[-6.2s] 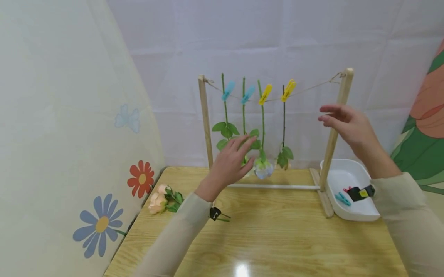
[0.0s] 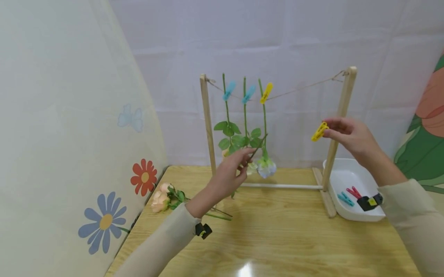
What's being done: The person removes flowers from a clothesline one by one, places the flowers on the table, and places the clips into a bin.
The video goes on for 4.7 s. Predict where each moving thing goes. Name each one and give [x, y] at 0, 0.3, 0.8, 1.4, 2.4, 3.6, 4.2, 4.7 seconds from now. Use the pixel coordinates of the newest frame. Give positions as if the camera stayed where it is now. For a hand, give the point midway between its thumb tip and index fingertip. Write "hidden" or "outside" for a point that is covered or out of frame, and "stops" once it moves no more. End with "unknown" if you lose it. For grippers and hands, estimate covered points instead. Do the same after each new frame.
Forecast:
peach rose with dark stem: [243, 166] [237, 170] [228, 177] [206, 188] [181, 200] [173, 208] [171, 210] [170, 212]
yellow clothespin: [320, 132] [324, 135] [332, 142] [341, 153] [349, 168] [356, 179] [359, 182] [358, 183]
left hand: [236, 158] [232, 161] [224, 169] [216, 179] [205, 195] [193, 210] [189, 212] [189, 218]
right hand: [306, 128] [310, 132] [319, 138] [328, 150] [335, 164] [343, 175] [345, 177] [345, 179]

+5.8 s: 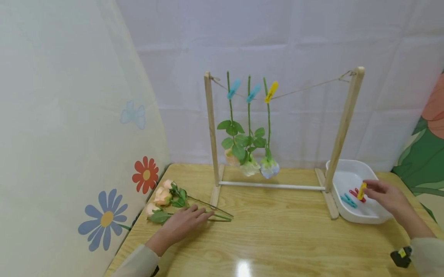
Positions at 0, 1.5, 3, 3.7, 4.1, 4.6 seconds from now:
yellow clothespin: [362, 191] [359, 205] stops
left hand: [191, 214] [210, 181] [224, 153] [228, 145] [233, 140] [241, 133]
right hand: [347, 184] [329, 157] [309, 125] [299, 112] [294, 105] [288, 96]

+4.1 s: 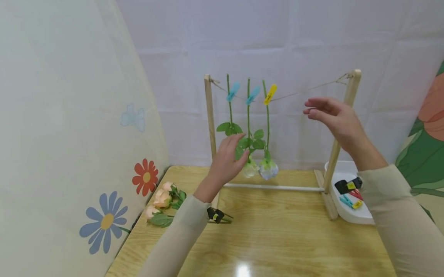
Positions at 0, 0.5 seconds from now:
left hand: [233, 142] [240, 135]
right hand: [292, 107] [287, 98]

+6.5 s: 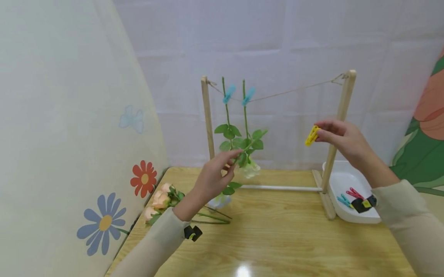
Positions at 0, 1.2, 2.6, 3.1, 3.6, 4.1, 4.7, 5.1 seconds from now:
pale blue flower with green stem: [234, 168] [209, 176] [192, 183] [183, 180] [180, 177] [181, 186] [180, 189] [185, 196]
yellow clothespin: [312, 135] [330, 149] [346, 156] [346, 158] [344, 161] [343, 164] [348, 169] [353, 174]
left hand: [224, 158] [215, 175] [208, 183] [196, 179] [191, 177] [193, 182] [195, 193] [197, 200]
right hand: [298, 130] [317, 144] [334, 152] [335, 153] [334, 156] [334, 158] [337, 163] [340, 168]

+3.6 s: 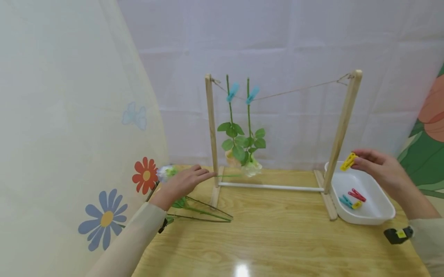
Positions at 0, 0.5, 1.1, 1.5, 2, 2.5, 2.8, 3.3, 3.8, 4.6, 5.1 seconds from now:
pale blue flower with green stem: [189, 175] [188, 184] [186, 187] [191, 194] [190, 191] [196, 190] [206, 190] stops
yellow clothespin: [348, 162] [348, 164] [352, 169] [357, 175] [362, 183] [358, 192] [349, 195] stops
left hand: [193, 176] [194, 180] [197, 191] [199, 198] [196, 200] [197, 199] [197, 198] [200, 194] [206, 180] [211, 163] [216, 148]
right hand: [338, 157] [337, 159] [340, 164] [343, 169] [346, 176] [349, 175] [348, 169] [346, 159] [342, 150] [331, 139] [316, 128]

